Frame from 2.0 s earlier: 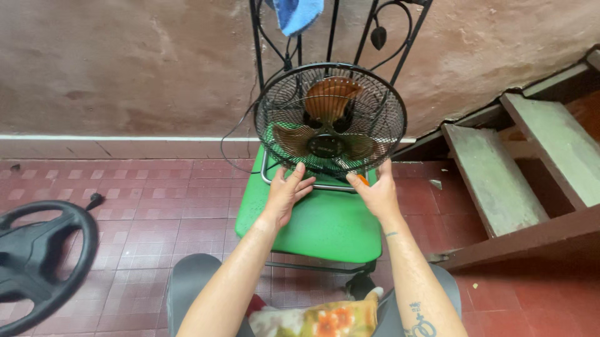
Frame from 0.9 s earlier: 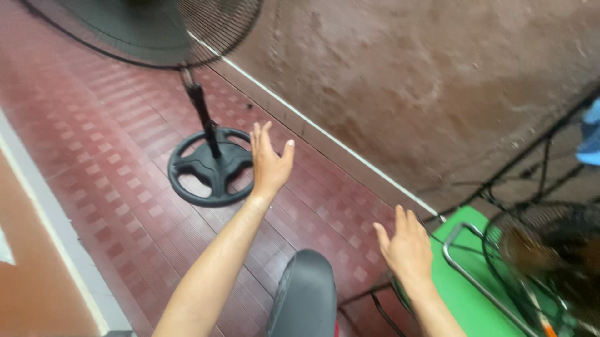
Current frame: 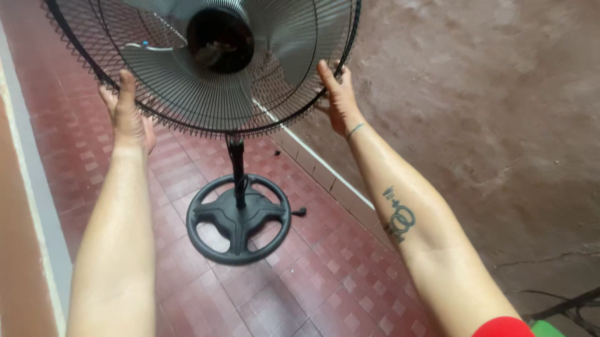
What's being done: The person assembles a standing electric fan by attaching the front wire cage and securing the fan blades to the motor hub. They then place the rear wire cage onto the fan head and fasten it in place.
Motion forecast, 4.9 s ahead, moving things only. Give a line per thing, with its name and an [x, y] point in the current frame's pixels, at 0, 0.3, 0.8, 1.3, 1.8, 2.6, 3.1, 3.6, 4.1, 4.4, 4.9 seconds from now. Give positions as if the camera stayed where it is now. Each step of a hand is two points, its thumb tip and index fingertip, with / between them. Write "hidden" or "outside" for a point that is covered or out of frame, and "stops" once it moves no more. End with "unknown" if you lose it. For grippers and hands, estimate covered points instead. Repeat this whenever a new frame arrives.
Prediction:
black standing fan with white blades: [222, 66] [235, 76] [296, 99] [417, 140] [450, 162] [463, 154] [463, 170] stops
round black front wire cage: [220, 40] [234, 52] [298, 80] [429, 140] [453, 167] [467, 167] [464, 179] [494, 168] [482, 287] outside outside
left hand: [122, 74]/[101, 64] [140, 90]/[123, 92] [206, 116]/[190, 117] [322, 160]/[301, 140] [326, 156]/[332, 146] [328, 153]/[325, 141] [331, 165]/[329, 145] [328, 139]/[323, 125] [317, 213]/[322, 188] [289, 231]/[312, 205] [290, 248]/[315, 226]
right hand: [322, 66]/[329, 64] [336, 73]/[337, 71] [402, 102]/[403, 100] [547, 179]/[541, 172] [573, 214]/[591, 204] outside outside outside outside outside outside

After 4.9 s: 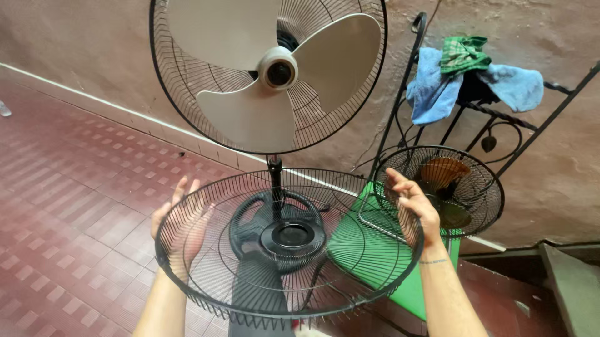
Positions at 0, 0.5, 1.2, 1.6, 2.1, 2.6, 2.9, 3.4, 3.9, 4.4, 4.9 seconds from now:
round black front wire cage: [292, 236] [300, 249] [304, 242] [278, 222] stops
left hand: [165, 205]/[186, 181] [205, 232]/[217, 212] [245, 217]/[236, 195] [282, 122]/[281, 93] [273, 95]/[266, 52] [271, 87]/[268, 51] [271, 76]/[270, 51] [270, 83]/[271, 51] [269, 86]/[271, 52] [271, 80]/[268, 51] [272, 81]/[267, 48]
right hand: [404, 199]/[397, 190] [386, 237]/[382, 229] [383, 239]/[382, 228] [363, 223]/[368, 209] [286, 99]/[291, 75] [265, 84]/[274, 77] [275, 69]/[289, 76] [287, 70]/[291, 85] [284, 70]/[293, 73] [272, 74]/[289, 63] [264, 74]/[278, 59]

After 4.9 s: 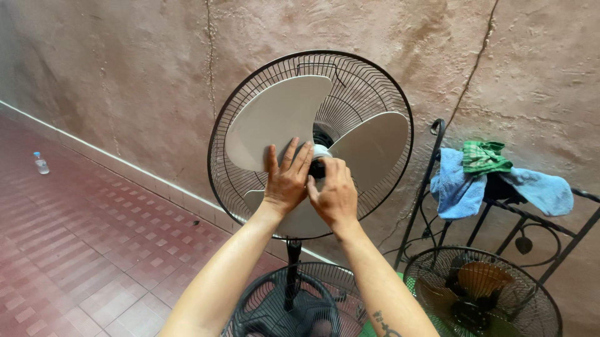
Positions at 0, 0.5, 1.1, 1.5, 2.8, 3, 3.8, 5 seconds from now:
right hand: [309, 173]/[322, 161] [311, 174]/[330, 162] [310, 172]/[323, 164] [309, 178]/[321, 164] [311, 176]/[329, 171] [321, 164]/[330, 175] [312, 175]/[332, 165] [315, 170]/[331, 179]

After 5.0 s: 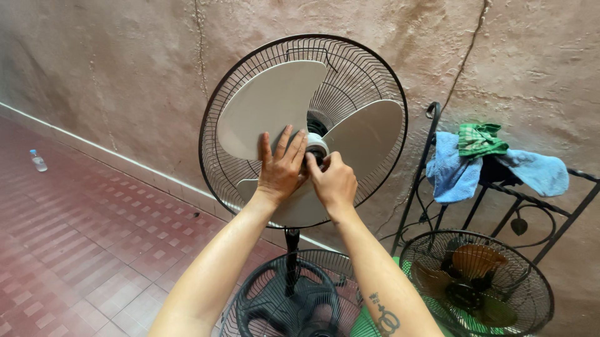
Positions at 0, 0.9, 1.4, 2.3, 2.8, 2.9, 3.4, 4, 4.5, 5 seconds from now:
black standing fan with white blades: [310, 171] [310, 172] [309, 173] [306, 173] [304, 169] [305, 167] [292, 163] stops
left hand: [305, 169]/[305, 138] [302, 161]/[304, 138] [306, 169]/[304, 137] [234, 173]/[184, 161] [221, 178]/[222, 170] [223, 182]/[224, 175] [225, 204]/[223, 194] [271, 234]/[262, 218] [308, 173]/[302, 142] [303, 186]/[293, 156]
right hand: [309, 157]/[325, 165] [305, 165]/[327, 148] [310, 157]/[324, 170] [311, 157]/[322, 170] [306, 161]/[324, 148] [311, 158]/[328, 147] [313, 161]/[324, 146] [312, 161]/[321, 154] [312, 161]/[322, 155] [315, 155]/[322, 168]

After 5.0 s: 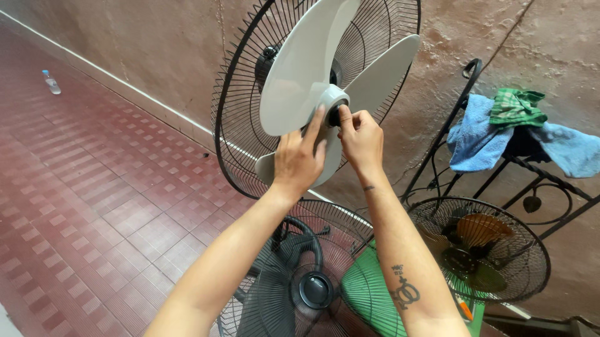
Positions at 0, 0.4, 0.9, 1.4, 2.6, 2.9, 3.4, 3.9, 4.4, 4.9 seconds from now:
left hand: [323, 142]/[318, 106] [274, 131]/[239, 107] [263, 111]/[252, 92] [268, 111]/[258, 92] [265, 101]/[255, 89] stops
right hand: [341, 108]/[345, 125] [338, 128]/[343, 112] [328, 122]/[350, 106] [336, 116]/[354, 106] [342, 118]/[351, 115] [338, 130]/[344, 113] [336, 128]/[346, 114] [337, 127]/[348, 115] [338, 123]/[351, 111] [336, 121]/[350, 111]

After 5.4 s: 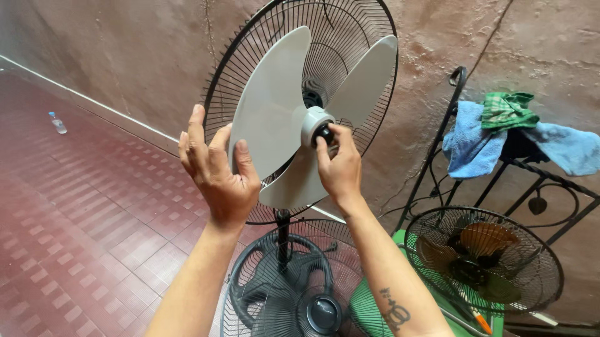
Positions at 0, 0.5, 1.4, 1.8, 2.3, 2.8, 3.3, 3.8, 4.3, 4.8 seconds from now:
right hand: [319, 140]/[332, 125] [319, 142]/[328, 131] [327, 130]/[330, 133] [319, 151]/[322, 136] [330, 128]/[333, 131] [328, 132]/[334, 134] [320, 149]/[324, 131] [318, 146]/[318, 137] [320, 146]/[319, 138] [317, 146]/[325, 129]

